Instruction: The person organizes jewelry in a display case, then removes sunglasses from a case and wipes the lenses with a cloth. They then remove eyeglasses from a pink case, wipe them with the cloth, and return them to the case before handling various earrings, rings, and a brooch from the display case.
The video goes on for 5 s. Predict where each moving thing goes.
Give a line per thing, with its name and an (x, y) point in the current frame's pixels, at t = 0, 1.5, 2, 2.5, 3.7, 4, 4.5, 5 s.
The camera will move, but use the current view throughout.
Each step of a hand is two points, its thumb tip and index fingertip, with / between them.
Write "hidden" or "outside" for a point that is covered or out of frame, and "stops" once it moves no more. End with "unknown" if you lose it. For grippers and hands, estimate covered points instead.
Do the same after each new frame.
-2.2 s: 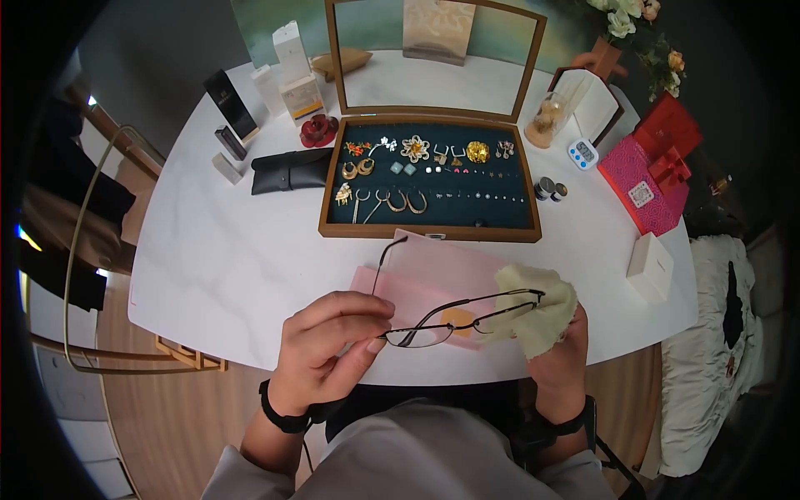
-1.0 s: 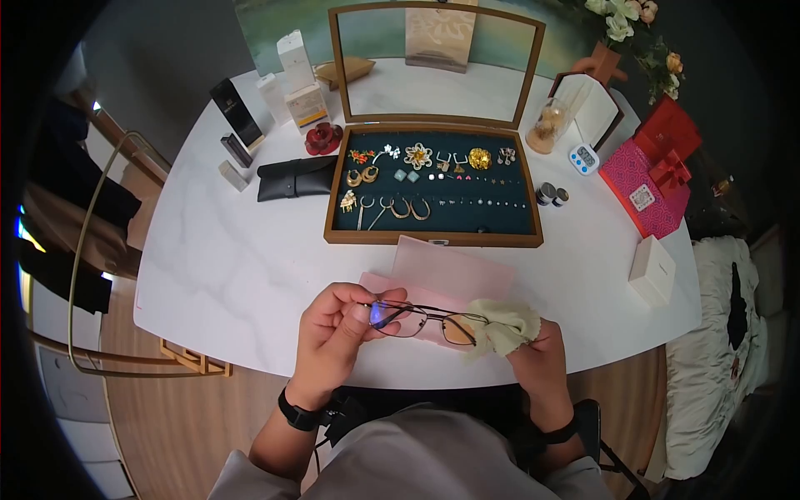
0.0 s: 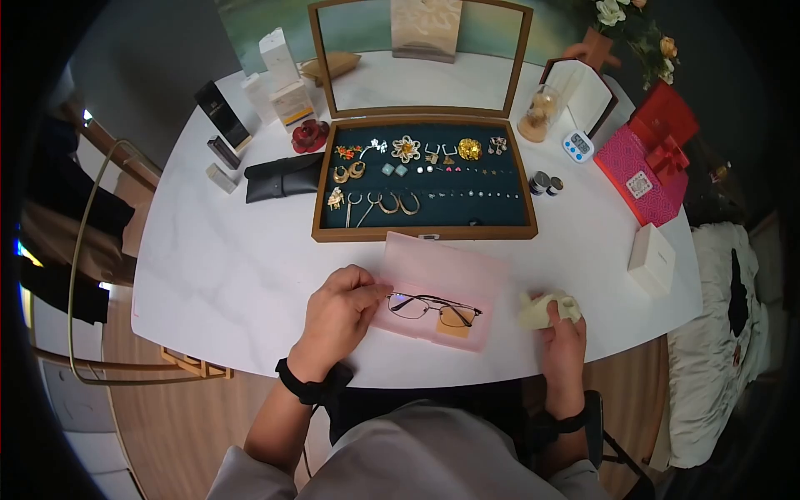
pale green cleaning cloth: (548, 310) (489, 329) (481, 330) (512, 318) (510, 314) stops
pink translucent glasses case: (436, 292) (413, 305) (414, 305) (423, 312) (339, 343) (185, 301) (178, 260) (175, 234)
left hand: (371, 301)/(388, 288) (384, 339)/(373, 276) (395, 330)/(387, 281) (398, 330)/(390, 282) (365, 342)/(362, 298) (236, 301)/(216, 258) (210, 262)/(193, 233) (204, 240)/(189, 215)
right hand: (556, 299)/(544, 297) (481, 331)/(484, 318) (476, 330)/(474, 318) (494, 317)/(493, 301) (501, 307)/(499, 302) stops

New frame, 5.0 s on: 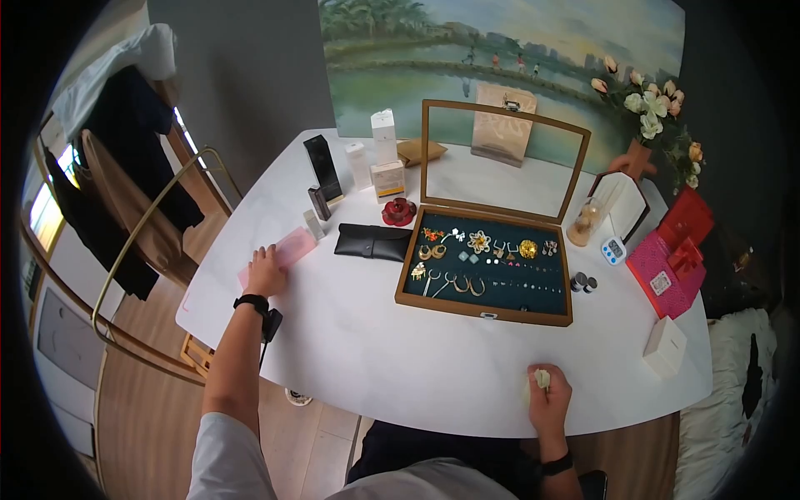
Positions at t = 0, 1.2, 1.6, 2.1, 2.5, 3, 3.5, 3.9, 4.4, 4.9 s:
pink translucent glasses case: (278, 259) (289, 229) stops
small beige cosmetic box: (314, 224) (314, 224) (314, 224) (352, 201) stops
small dark lipstick box: (319, 203) (319, 203) (317, 199) (315, 195) (315, 195) (315, 195) (318, 202) (310, 200) (291, 185) (332, 210)
left hand: (282, 271)/(272, 245) (332, 225)/(302, 200) (327, 209)/(316, 195) (347, 216)/(345, 209) (357, 214)/(353, 200) (359, 213)/(352, 201) (311, 205)/(315, 195) (317, 211)/(315, 209) (296, 198)/(288, 200) (335, 227)/(329, 219)

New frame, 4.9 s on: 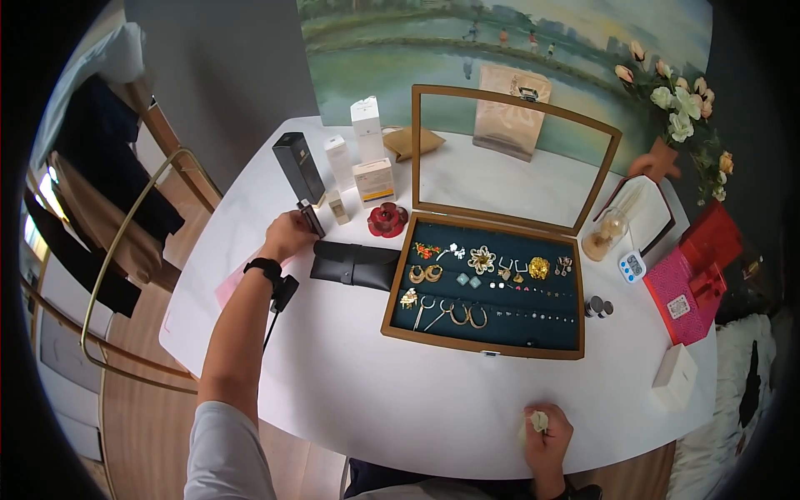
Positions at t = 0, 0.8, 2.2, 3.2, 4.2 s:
left hand: (315, 238)/(308, 228) (323, 233)/(306, 223) (307, 223)/(303, 210) (289, 154)/(267, 135) (284, 152)/(292, 134)

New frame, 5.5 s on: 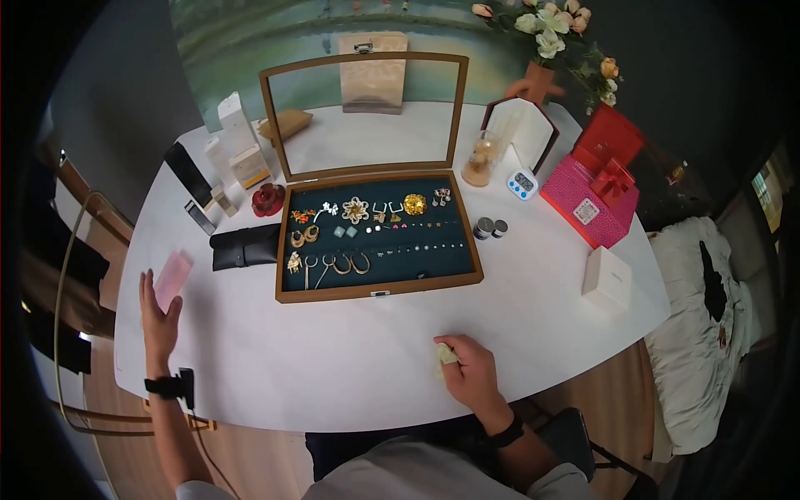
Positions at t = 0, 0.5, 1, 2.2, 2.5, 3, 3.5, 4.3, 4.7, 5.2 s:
pale green cleaning cloth: (446, 356) (494, 299) (454, 250) stops
small dark round jewelry piece: (421, 275) (421, 275) hidden (381, 277) (373, 282) (382, 276) (383, 278) (383, 276) (404, 270) (430, 263)
left hand: (170, 302)/(147, 274) (304, 264)/(305, 252) (368, 244)/(370, 239) (374, 276)/(381, 266) (361, 271)/(377, 271) (372, 274)/(388, 264) (371, 276)/(392, 272) (376, 281)/(386, 273) (368, 275)/(374, 275) (369, 275)/(375, 275)
right hand: (449, 353)/(440, 341) (512, 291)/(505, 266) (421, 275)/(438, 270) (389, 279)/(387, 271) (399, 271)/(393, 265) (388, 284)/(378, 262) (386, 283)/(385, 271) (387, 280)/(379, 266) (427, 258)/(425, 249) (438, 263)/(436, 255)

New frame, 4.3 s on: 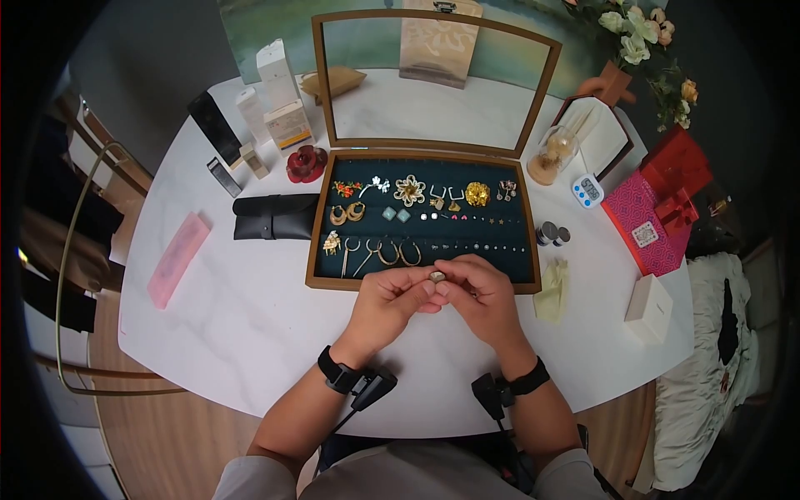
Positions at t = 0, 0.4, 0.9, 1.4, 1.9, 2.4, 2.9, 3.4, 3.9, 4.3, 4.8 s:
small dark round jewelry piece: (438, 276) (462, 272) (489, 266) (491, 273) hidden hidden hidden hidden hidden hidden hidden
left hand: (431, 283)/(443, 274) (422, 273)/(428, 274) (423, 274)/(428, 273) (420, 273)/(425, 271) (419, 287)/(415, 260) (424, 298)/(417, 264) (408, 278)/(398, 256) (385, 272)/(391, 261) (378, 268)/(385, 259) (381, 270)/(387, 261) (405, 285)/(414, 262)
right hand: (444, 283)/(438, 265) (490, 262)/(489, 251) (498, 269)/(498, 259) (497, 270)/(494, 270) (499, 266)/(495, 267) (508, 254)/(505, 251) (549, 237)/(547, 230) (454, 279)/(456, 262) (402, 309)/(407, 275) (408, 305)/(410, 275) (446, 275)/(447, 251)

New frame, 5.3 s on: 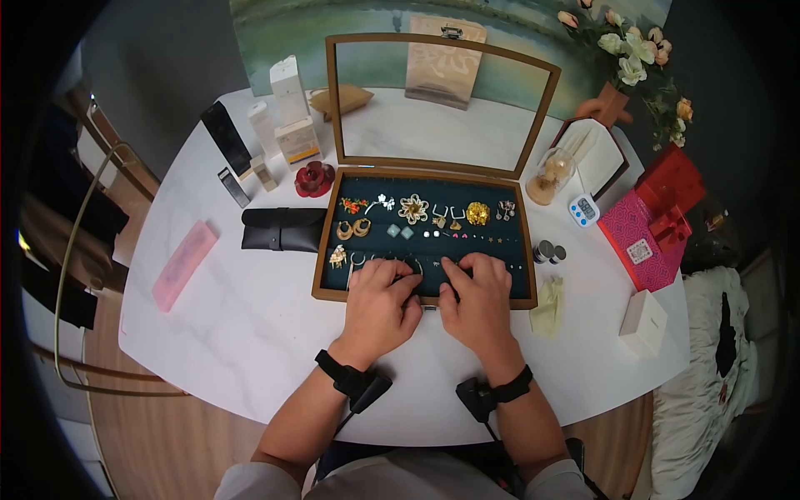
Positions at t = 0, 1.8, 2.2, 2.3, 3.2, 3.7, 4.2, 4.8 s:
right hand: (445, 290)/(447, 264) (467, 291)/(461, 266) (470, 290)/(465, 263) (469, 291)/(462, 264) (489, 285)/(481, 261) (502, 282)/(494, 263) (512, 279)/(505, 266) (520, 278)/(512, 265)

